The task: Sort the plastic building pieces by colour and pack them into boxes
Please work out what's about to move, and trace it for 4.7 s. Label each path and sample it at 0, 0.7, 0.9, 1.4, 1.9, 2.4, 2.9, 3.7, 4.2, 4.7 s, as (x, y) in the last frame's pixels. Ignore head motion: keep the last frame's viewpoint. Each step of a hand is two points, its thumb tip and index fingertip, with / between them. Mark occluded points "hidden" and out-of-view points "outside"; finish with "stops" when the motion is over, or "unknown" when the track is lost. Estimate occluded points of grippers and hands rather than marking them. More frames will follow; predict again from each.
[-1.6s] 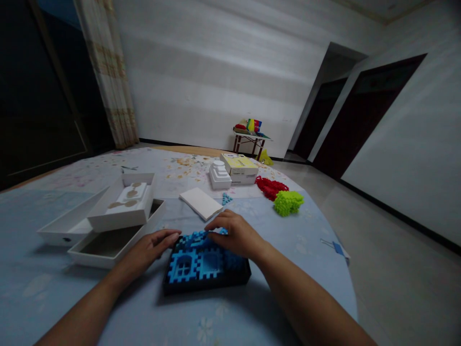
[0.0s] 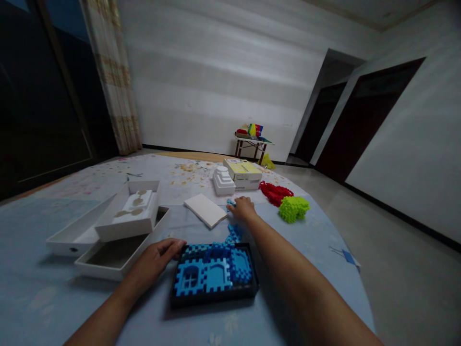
small blue building piece: (231, 204) (243, 209) (227, 223) (220, 242) hidden hidden hidden hidden hidden hidden
small blue building piece: (232, 239) (232, 239) (232, 239) (233, 237) (234, 235) (252, 224) (243, 271) (239, 262) (239, 262) hidden
small blue building piece: (236, 231) (236, 231) (236, 231) (236, 231) (236, 231) (236, 231) (236, 231) (249, 230) (255, 225) (240, 252)
right hand: (229, 207)/(234, 204) (245, 209)/(243, 202) (235, 223)/(231, 216) (219, 242)/(212, 235) (233, 236)/(233, 224) (251, 232)/(246, 217) (243, 278)/(233, 266) (244, 237)/(245, 227) (248, 221)/(246, 216) (238, 247)/(232, 236)

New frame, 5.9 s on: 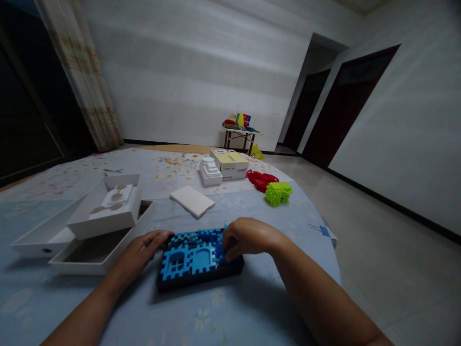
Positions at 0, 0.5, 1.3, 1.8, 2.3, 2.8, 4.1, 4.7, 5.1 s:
flat white lid: (192, 201) (192, 201) (192, 201) (192, 201) (192, 201) (192, 201) (202, 238) (202, 241) (203, 242)
left hand: (169, 233)/(176, 235) (169, 233)/(175, 235) (178, 234)/(180, 239) (181, 233)/(181, 241) (165, 227)/(178, 234) (164, 227)/(177, 228) (171, 230)/(176, 222) (178, 234)/(178, 219) (178, 235)/(179, 223)
right hand: (229, 262)/(225, 253) (225, 250)/(222, 242) (210, 248)/(196, 242) (212, 241)/(203, 232) (229, 288)/(207, 229) (208, 219)/(211, 195) (232, 262)/(211, 227) (228, 266)/(213, 229) (229, 268)/(213, 230)

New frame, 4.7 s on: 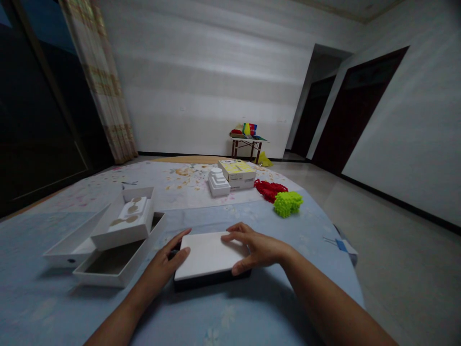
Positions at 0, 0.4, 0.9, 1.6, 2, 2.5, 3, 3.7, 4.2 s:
left hand: (188, 246)/(188, 231) (189, 247)/(190, 235) (186, 247)/(190, 232) (190, 248)/(194, 237) (189, 251)/(194, 236) (202, 257)/(201, 237) (202, 256)/(202, 237) (202, 254)/(202, 234) (197, 246)/(198, 229)
right hand: (237, 282)/(222, 241) (239, 284)/(222, 243) (238, 285)/(223, 239) (240, 285)/(223, 242) (239, 288)/(224, 241) (230, 284)/(220, 244) (230, 285)/(221, 245) (246, 286)/(229, 234) (244, 285)/(230, 234)

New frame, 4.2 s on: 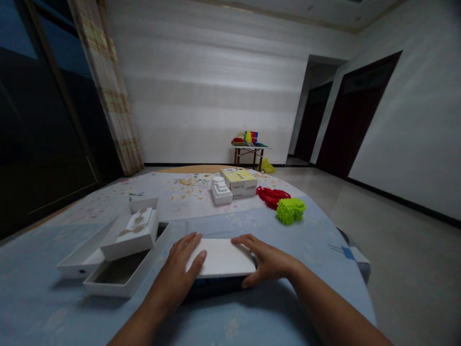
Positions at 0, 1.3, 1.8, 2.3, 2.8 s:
black box of blue pieces: (218, 282) (217, 271) stops
flat white lid: (220, 258) (217, 250) stops
left hand: (200, 254)/(202, 238) (199, 254)/(195, 235) (197, 250)/(195, 237) (197, 252)/(195, 237) (192, 246)/(191, 236)
right hand: (248, 294)/(233, 242) (240, 283)/(233, 236) (241, 283)/(236, 230) (239, 282)/(233, 236) (242, 287)/(236, 231)

